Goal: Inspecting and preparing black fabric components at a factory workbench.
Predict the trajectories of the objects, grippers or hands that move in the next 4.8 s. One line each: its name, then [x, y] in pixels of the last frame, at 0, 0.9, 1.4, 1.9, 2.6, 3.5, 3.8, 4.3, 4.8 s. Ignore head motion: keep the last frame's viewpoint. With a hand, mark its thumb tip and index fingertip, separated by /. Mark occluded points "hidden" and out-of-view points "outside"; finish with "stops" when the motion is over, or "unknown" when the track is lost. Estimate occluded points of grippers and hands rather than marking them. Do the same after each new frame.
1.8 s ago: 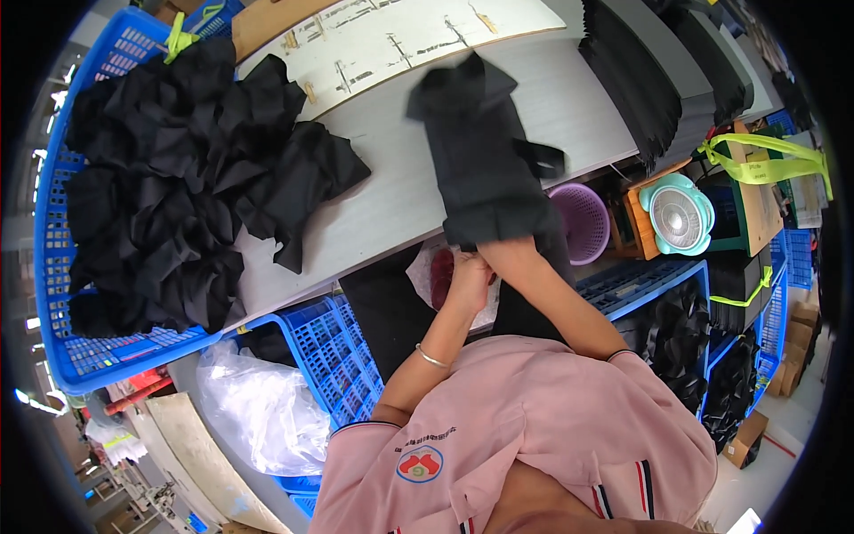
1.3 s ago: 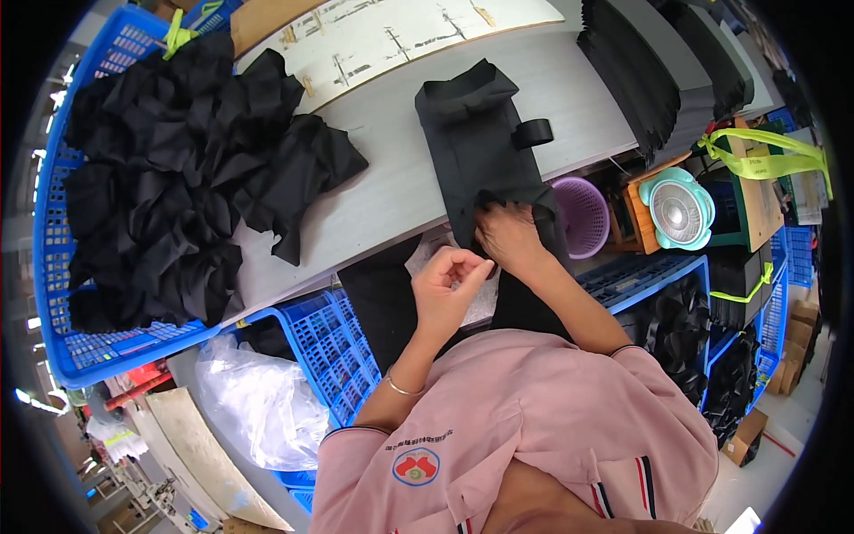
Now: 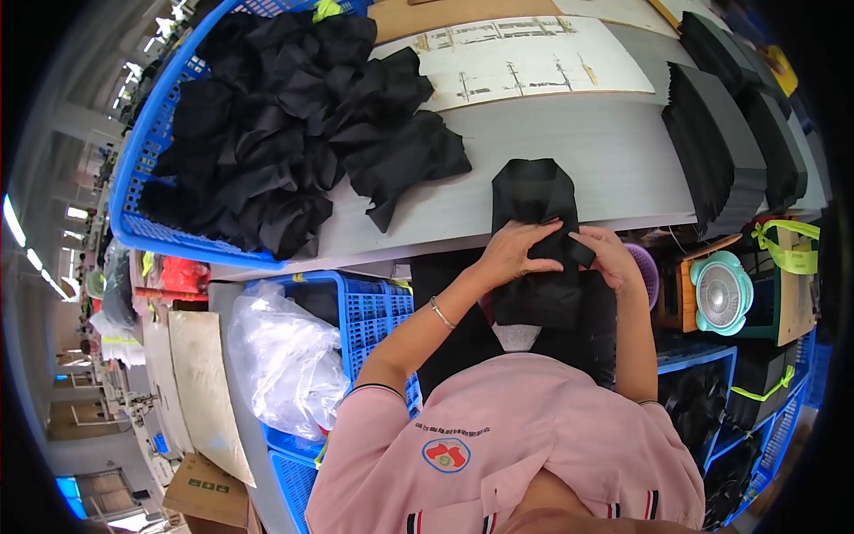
black fabric sleeve with strap loop: [535, 240] [549, 314] [611, 327] hidden hidden hidden hidden hidden hidden
black fabric sleeve with strap loop: [407, 158] [407, 158] [407, 158] [407, 158] [441, 163] [509, 179] [547, 213] [581, 267] [595, 254]
left hand: [558, 267]/[556, 225] [514, 288]/[531, 280] [590, 323]/[597, 284] [498, 253]/[498, 241] [437, 199]/[445, 192] [549, 226]/[545, 218] [590, 303]/[588, 297] [561, 233]/[556, 210] [563, 207]/[552, 195]
right hand: [573, 232]/[566, 239] [584, 324]/[577, 316] [635, 347]/[644, 334] [660, 449]/[670, 454] [530, 252]/[526, 232] [535, 244]/[528, 225] [562, 214]/[556, 197] [576, 186]/[568, 165] [570, 204]/[572, 182]

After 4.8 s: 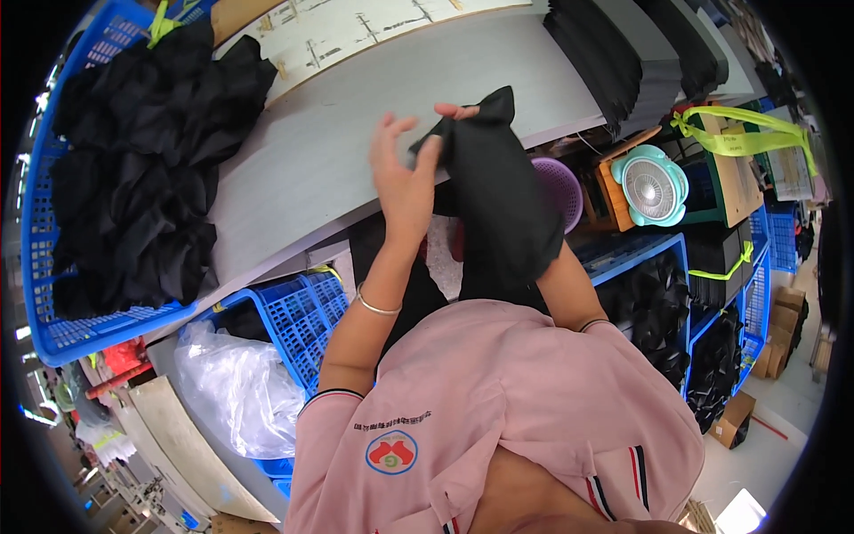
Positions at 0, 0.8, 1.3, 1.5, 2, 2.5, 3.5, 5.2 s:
black fabric sleeve with strap loop: [496, 187] [422, 173] [449, 200] [450, 216] [468, 209] [399, 232] [399, 194] [428, 86]
left hand: [444, 149]/[428, 138] [385, 103]/[398, 119] [427, 143]/[436, 155] [398, 157]/[418, 160] [466, 206]/[455, 186] [410, 145]/[397, 129] [415, 201]/[413, 172] [411, 120]/[401, 123]
right hand: [450, 143]/[448, 118] [447, 228]/[441, 200] [468, 167]/[479, 150] [471, 157]/[469, 161] [407, 247]/[402, 245] [477, 189]/[468, 191] [458, 175]/[453, 159] [507, 102]/[508, 99]

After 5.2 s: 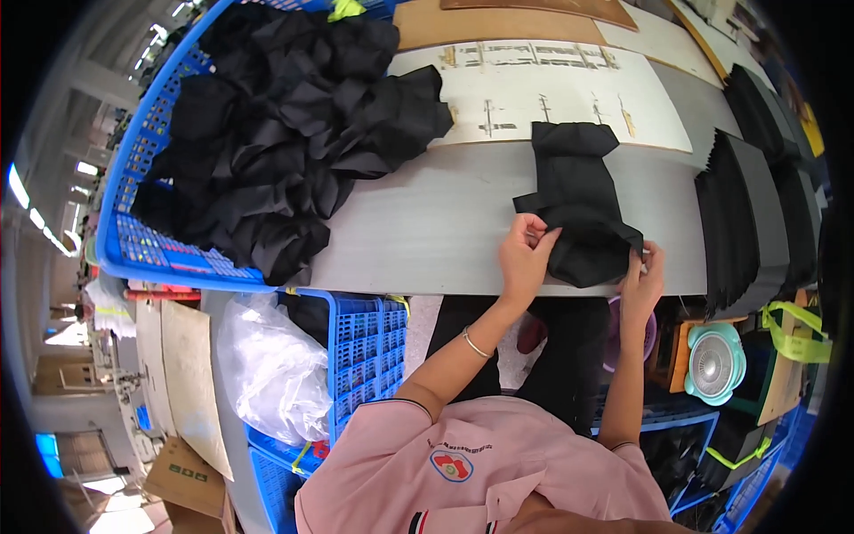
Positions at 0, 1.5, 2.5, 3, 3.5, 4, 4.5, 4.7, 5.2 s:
black fabric sleeve with strap loop: [580, 207] [574, 196] [574, 196] [614, 239] [616, 267] [616, 272] [618, 272] [613, 268] [599, 252]
dark gray foam sheet: [758, 207] [646, 300] [584, 324] hidden hidden hidden hidden hidden hidden
left hand: [552, 231]/[542, 230] [592, 319]/[608, 329] [552, 278]/[545, 252] [595, 325]/[627, 318] [581, 344]/[585, 296] [585, 346]/[602, 312] [566, 337]/[596, 320] [566, 338]/[593, 313] [548, 334]/[559, 297]
right hand: [637, 252]/[639, 248] [614, 344]/[619, 347] [586, 364]/[597, 339] [581, 290]/[590, 279] [628, 275]/[615, 260] [627, 289]/[612, 268] [624, 287]/[612, 275] [621, 285]/[607, 267] [600, 272]/[588, 248]

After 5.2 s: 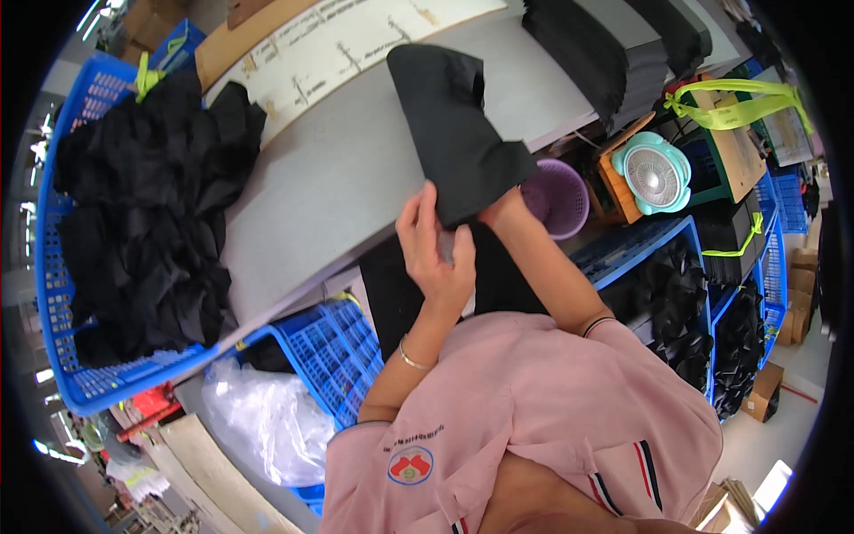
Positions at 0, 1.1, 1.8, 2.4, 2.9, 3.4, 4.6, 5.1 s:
black fabric sleeve with strap loop: [454, 133] [433, 118] [437, 156] [432, 178] [596, 246] hidden hidden hidden
black fabric sleeve: hidden hidden hidden hidden hidden hidden [234, 145] [367, 159]
left hand: [448, 231]/[428, 190] [459, 220]/[461, 214] [435, 223]/[434, 208] [440, 158]/[422, 115] [494, 140]/[478, 109] [474, 168]/[463, 135] [238, 165]/[232, 163] [360, 182]/[353, 174]
right hand: [469, 150]/[447, 138] [422, 194]/[427, 178] [436, 232]/[441, 215] [504, 204]/[526, 181] [612, 282]/[609, 276] [647, 352]/[658, 346] [528, 212]/[523, 204] [446, 208]/[432, 194]

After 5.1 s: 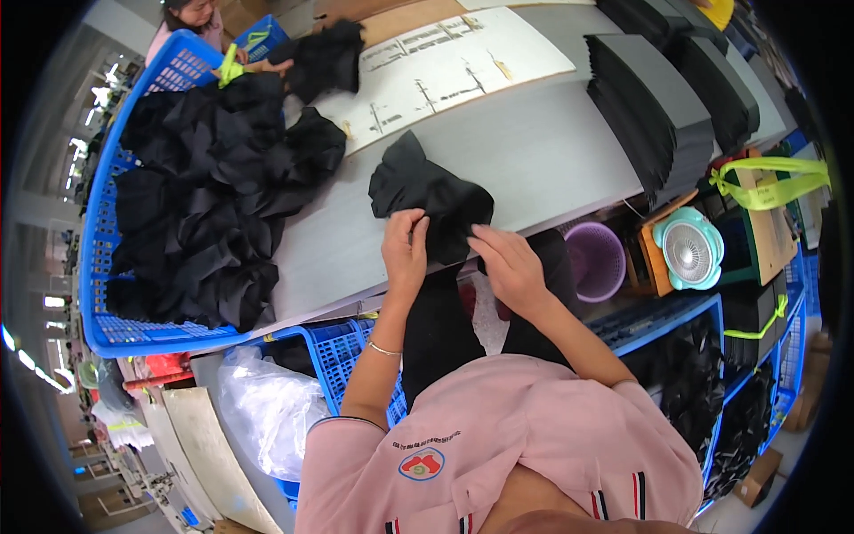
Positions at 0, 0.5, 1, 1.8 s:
black fabric sleeve: [430, 198] [440, 184] [535, 242] [449, 236]
left hand: [420, 218]/[414, 209] [463, 229]/[461, 223] [541, 332]/[542, 327] [422, 192]/[426, 196]
right hand: [492, 257]/[482, 242] [471, 258]/[466, 240] [510, 165]/[501, 153] [521, 270]/[530, 236]

